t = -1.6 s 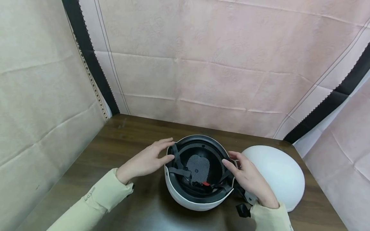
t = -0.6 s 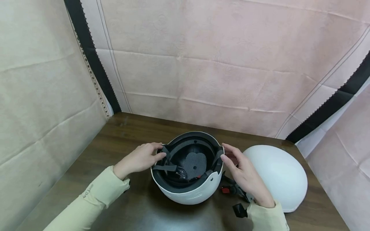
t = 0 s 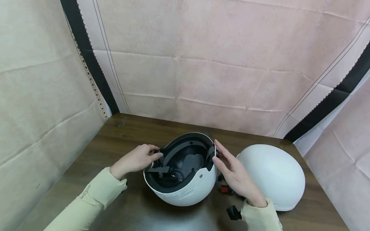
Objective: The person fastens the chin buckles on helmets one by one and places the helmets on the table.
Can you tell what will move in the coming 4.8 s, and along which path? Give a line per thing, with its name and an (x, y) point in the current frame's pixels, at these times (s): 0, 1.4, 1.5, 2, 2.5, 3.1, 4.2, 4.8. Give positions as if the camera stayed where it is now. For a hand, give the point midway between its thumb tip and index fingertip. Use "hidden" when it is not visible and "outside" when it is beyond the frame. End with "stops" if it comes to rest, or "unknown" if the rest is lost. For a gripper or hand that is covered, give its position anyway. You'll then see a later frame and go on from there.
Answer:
left hand: (159, 153) (191, 165) (196, 169) (196, 173) (195, 175) (192, 176) (191, 173) (187, 167)
right hand: (213, 150) (204, 160) (204, 160) (204, 159) (205, 161) (205, 159) (206, 158) (209, 156)

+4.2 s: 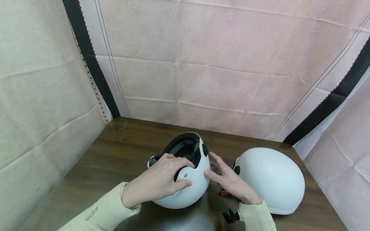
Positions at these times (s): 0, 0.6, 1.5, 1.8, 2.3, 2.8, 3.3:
left hand: (191, 175) (188, 169) (181, 167) (181, 166) (180, 172) (178, 161) (172, 153)

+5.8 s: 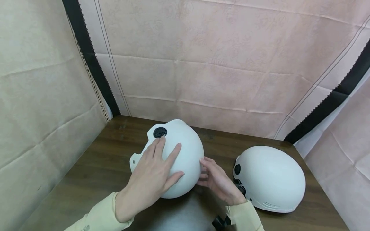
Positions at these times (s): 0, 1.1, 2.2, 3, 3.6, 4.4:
white helmet with black lining: (170, 158) (170, 157) (171, 164) (171, 167) (170, 171) (171, 168)
left hand: (180, 160) (179, 159) (173, 149) (163, 149) (165, 151) (163, 148)
right hand: (198, 158) (199, 155) (196, 158) (191, 155) (186, 157) (189, 159)

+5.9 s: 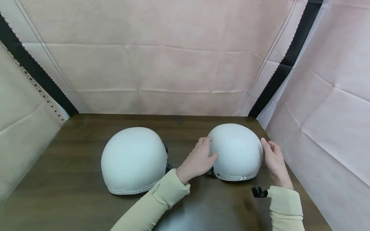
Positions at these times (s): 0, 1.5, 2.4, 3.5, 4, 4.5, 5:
white helmet with red buckle: (235, 152) (232, 152) (231, 148) (233, 148) (231, 147) (227, 147) (223, 148)
left hand: (213, 145) (220, 143) (217, 136) (225, 142) (223, 139) (224, 139) (221, 142)
right hand: (267, 140) (258, 146) (256, 140) (256, 139) (249, 137) (245, 135) (238, 138)

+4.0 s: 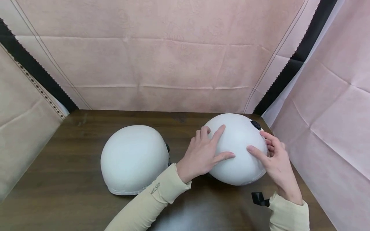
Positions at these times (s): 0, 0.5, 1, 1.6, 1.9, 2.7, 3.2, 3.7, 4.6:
white helmet with red buckle: (236, 150) (232, 150) (228, 151) (223, 152) (221, 151) (208, 150) (226, 156) (224, 155) (223, 156)
left hand: (228, 140) (229, 140) (226, 145) (220, 152) (215, 149) (194, 154) (197, 156) (221, 150) (218, 147)
right hand: (255, 139) (251, 136) (244, 140) (235, 144) (230, 146) (219, 150) (203, 166) unknown

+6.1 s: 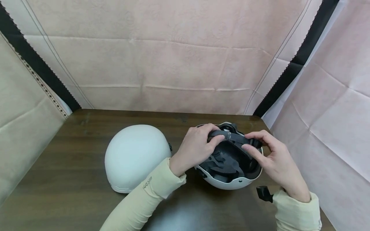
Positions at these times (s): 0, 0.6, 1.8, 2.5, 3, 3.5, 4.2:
left hand: (221, 135) (231, 140) (224, 135) (222, 134) (219, 131) (225, 134) (229, 137)
right hand: (243, 142) (242, 136) (253, 139) unknown

